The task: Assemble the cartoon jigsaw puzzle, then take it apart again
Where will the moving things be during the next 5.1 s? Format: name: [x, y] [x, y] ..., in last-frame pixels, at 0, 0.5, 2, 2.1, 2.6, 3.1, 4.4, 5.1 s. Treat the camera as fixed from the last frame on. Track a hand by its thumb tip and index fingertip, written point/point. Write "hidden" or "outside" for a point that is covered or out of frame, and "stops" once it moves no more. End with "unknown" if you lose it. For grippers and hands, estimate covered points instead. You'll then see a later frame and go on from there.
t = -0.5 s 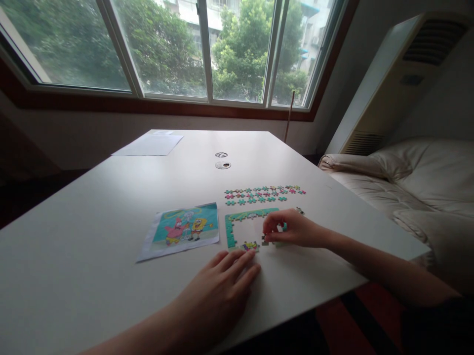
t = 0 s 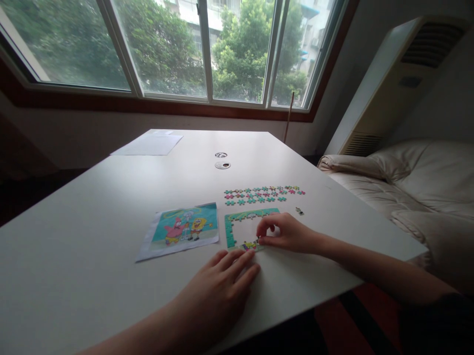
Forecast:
green jigsaw edge piece with black spot: [299, 210] [299, 210] [299, 210] [299, 210] [299, 210] [299, 210] [298, 212] [272, 244]
left hand: [242, 285]/[260, 271] [242, 286]/[260, 271] [242, 286]/[260, 271] [242, 286]/[260, 271] [243, 286]/[260, 271] [243, 285]/[260, 270] [264, 288]/[276, 271] [263, 290]/[274, 272]
right hand: [261, 242]/[261, 240] [263, 241]/[262, 241] [274, 237]/[273, 233] [269, 242]/[267, 237] [268, 243]/[266, 241] [269, 240]/[267, 241] [299, 219]/[303, 214] [272, 243]/[271, 240]

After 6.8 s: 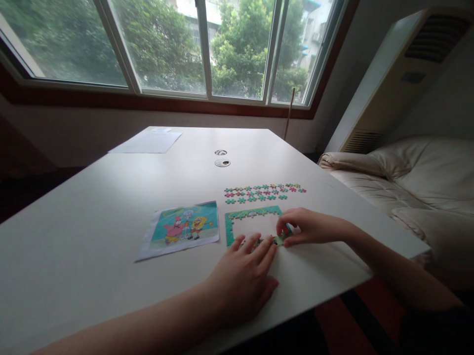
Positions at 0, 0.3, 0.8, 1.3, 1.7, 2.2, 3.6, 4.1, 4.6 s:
left hand: [277, 282]/[280, 249] [278, 282]/[280, 250] [277, 279]/[279, 249] [257, 257]/[262, 230] [230, 248]/[228, 214] [230, 255]/[229, 213] [158, 217]/[158, 198] stops
right hand: [286, 247]/[283, 239] [287, 246]/[284, 239] [286, 247]/[283, 240] [297, 235]/[279, 210] [298, 248]/[276, 204] [297, 248]/[276, 206] [307, 186]/[302, 185] stops

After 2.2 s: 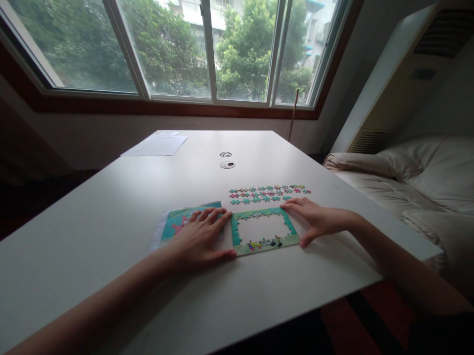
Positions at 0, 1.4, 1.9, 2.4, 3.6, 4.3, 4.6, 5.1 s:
left hand: [235, 253]/[234, 213] [168, 216]/[167, 199] [169, 214]/[168, 199] [168, 215]/[167, 198] [214, 235]/[222, 221] [242, 284]/[245, 256] stops
right hand: [302, 247]/[280, 206] [311, 187]/[307, 186] [316, 188]/[307, 189] [313, 187]/[304, 188] stops

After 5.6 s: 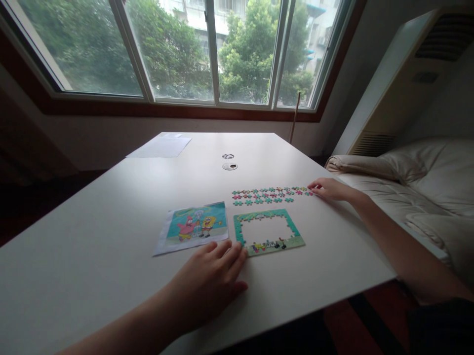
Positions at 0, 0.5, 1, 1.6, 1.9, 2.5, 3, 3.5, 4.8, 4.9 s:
right hand: [312, 190]/[308, 190] [302, 187]/[294, 188] [296, 190]/[288, 191] [296, 199]/[292, 200] [295, 199]/[290, 198] [292, 203]/[295, 200] [292, 204]/[291, 200] [291, 202]/[290, 199] [240, 207]/[239, 203] [240, 208]/[239, 203]

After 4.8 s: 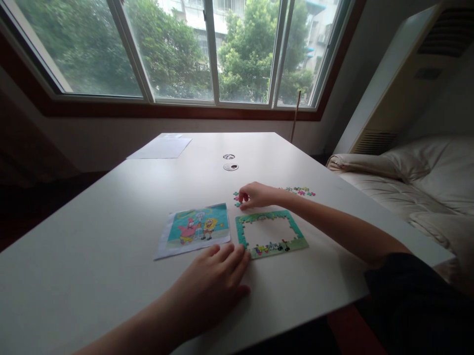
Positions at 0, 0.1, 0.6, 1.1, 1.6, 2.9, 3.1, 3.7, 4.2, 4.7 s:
teal jigsaw piece: [238, 205] [239, 205] [239, 206] [257, 208] [247, 227] stops
left hand: [245, 284]/[251, 257] [244, 285]/[251, 258] [245, 284]/[251, 258] [249, 288]/[254, 254] [245, 277]/[247, 246] [240, 271]/[246, 246] [240, 269]/[245, 245] [240, 261]/[246, 238] [242, 255]/[247, 232] [243, 251]/[248, 233]
right hand: [242, 209]/[241, 204] [242, 210]/[241, 204] [243, 211]/[240, 206] [261, 209]/[257, 208] [247, 227]/[246, 223] [272, 208]/[269, 206] [292, 213]/[287, 210] [291, 215]/[289, 213] [290, 215]/[289, 213] [273, 204]/[269, 206]

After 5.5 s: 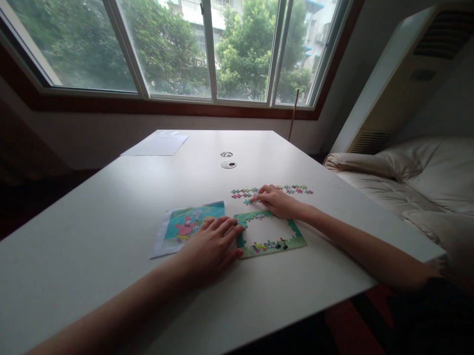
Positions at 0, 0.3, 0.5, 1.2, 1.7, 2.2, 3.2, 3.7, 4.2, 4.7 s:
teal jigsaw piece: [258, 200] [258, 200] [258, 200] [258, 200] [258, 201] [260, 203] [273, 189] [274, 194] [276, 217] [277, 219]
right hand: [261, 201]/[249, 202] [262, 199]/[251, 198] [267, 196]/[259, 197] [270, 195]/[260, 196] [262, 202]/[260, 200] [262, 203]/[262, 202] [273, 190]/[271, 188] [275, 196]/[273, 195] [278, 216]/[275, 215] [280, 222]/[279, 216]

